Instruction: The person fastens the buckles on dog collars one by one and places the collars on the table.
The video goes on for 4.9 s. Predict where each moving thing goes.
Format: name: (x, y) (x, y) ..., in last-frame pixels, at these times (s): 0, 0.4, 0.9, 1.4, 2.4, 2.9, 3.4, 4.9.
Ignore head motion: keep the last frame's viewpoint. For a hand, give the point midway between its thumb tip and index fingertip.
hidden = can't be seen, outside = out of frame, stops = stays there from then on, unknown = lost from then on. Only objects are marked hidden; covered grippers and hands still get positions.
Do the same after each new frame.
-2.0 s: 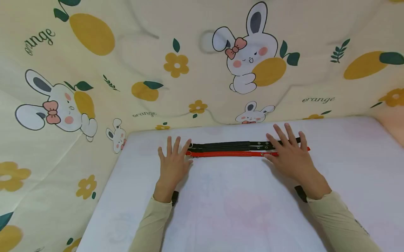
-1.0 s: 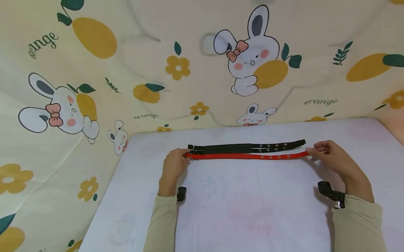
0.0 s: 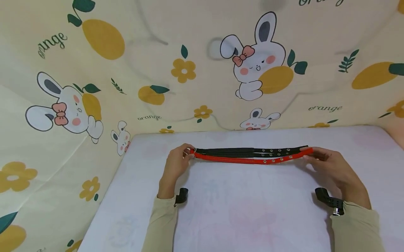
red dog collar: (246, 161) (247, 165) (247, 171) (244, 171) (243, 172) (244, 173) (243, 173) (240, 170)
left hand: (197, 152) (204, 146) (216, 140) (225, 142) (235, 147) (237, 149) (237, 149) (228, 145)
right hand: (305, 154) (293, 141) (276, 133) (256, 141) (242, 150) (243, 151) (241, 152) (244, 149)

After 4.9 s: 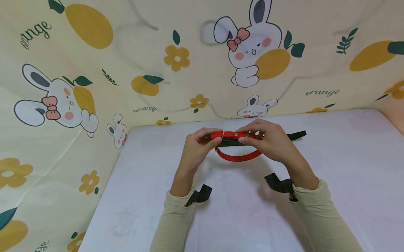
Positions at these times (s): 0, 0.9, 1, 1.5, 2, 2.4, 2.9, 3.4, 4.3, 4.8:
red dog collar: (238, 159) (237, 161) (237, 159) (236, 169) (234, 163) (232, 158) (229, 161) (226, 165) (223, 164) (221, 164)
right hand: (242, 137) (239, 142) (238, 141) (237, 140) (239, 135) (235, 130) (239, 131) (240, 135) (237, 136) (233, 137)

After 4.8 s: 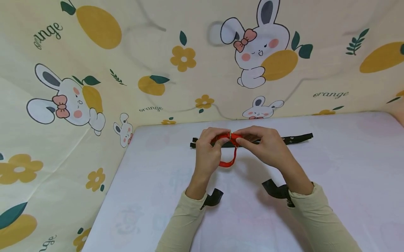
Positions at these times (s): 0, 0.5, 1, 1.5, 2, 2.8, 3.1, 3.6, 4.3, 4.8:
red dog collar: (226, 165) (232, 163) (236, 155) (239, 156) (239, 158) (241, 153) (240, 155) (240, 158) (234, 157) (234, 157)
left hand: (233, 135) (233, 133) (224, 129) (227, 129) (226, 130) (226, 130) (232, 133) (228, 131) (227, 130) (232, 132)
right hand: (238, 138) (238, 134) (239, 134) (240, 132) (239, 135) (243, 133) (241, 134) (245, 129) stops

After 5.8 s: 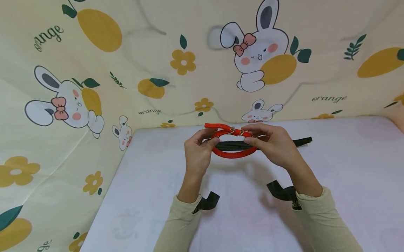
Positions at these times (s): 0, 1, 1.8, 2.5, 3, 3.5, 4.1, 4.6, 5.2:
left hand: (222, 134) (226, 136) (238, 142) (234, 139) (234, 139) (236, 139) (226, 131) (225, 132) (228, 133)

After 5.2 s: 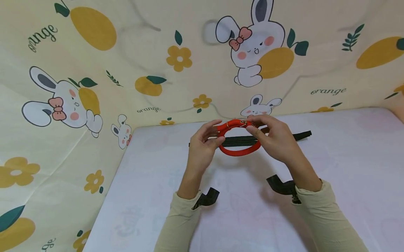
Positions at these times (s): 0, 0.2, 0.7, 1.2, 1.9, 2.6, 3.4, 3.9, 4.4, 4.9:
red dog collar: (239, 153) (238, 155) (235, 156) (234, 160) (224, 163) (205, 169) (204, 176) stops
black dog collar: (242, 143) (242, 143) (242, 143) (242, 143) (242, 143) (242, 143) (242, 143) (242, 143) (242, 143) (251, 143)
left hand: (226, 129) (226, 130) (218, 126) (216, 128) (212, 144) (197, 151) (197, 161) (194, 155) (192, 142) (194, 144)
right hand: (249, 126) (248, 126) (257, 134) (253, 141) (241, 141) (219, 152) (216, 162) (229, 154) (293, 128) (310, 133)

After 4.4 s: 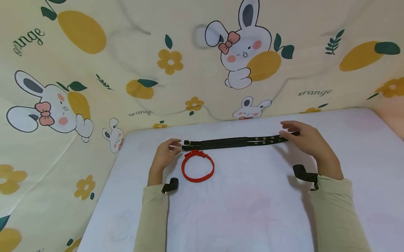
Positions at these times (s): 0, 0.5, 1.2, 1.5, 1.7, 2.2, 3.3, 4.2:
black dog collar: (237, 144) (238, 145) (240, 145) (240, 145) (239, 145) (237, 145) (236, 154) (237, 155)
left hand: (185, 145) (187, 147) (190, 150) (189, 150) (189, 148) (188, 149) (198, 136) (217, 134)
right hand: (283, 128) (299, 133) (301, 138) (293, 142) (289, 140) (281, 138) (262, 126) (242, 135)

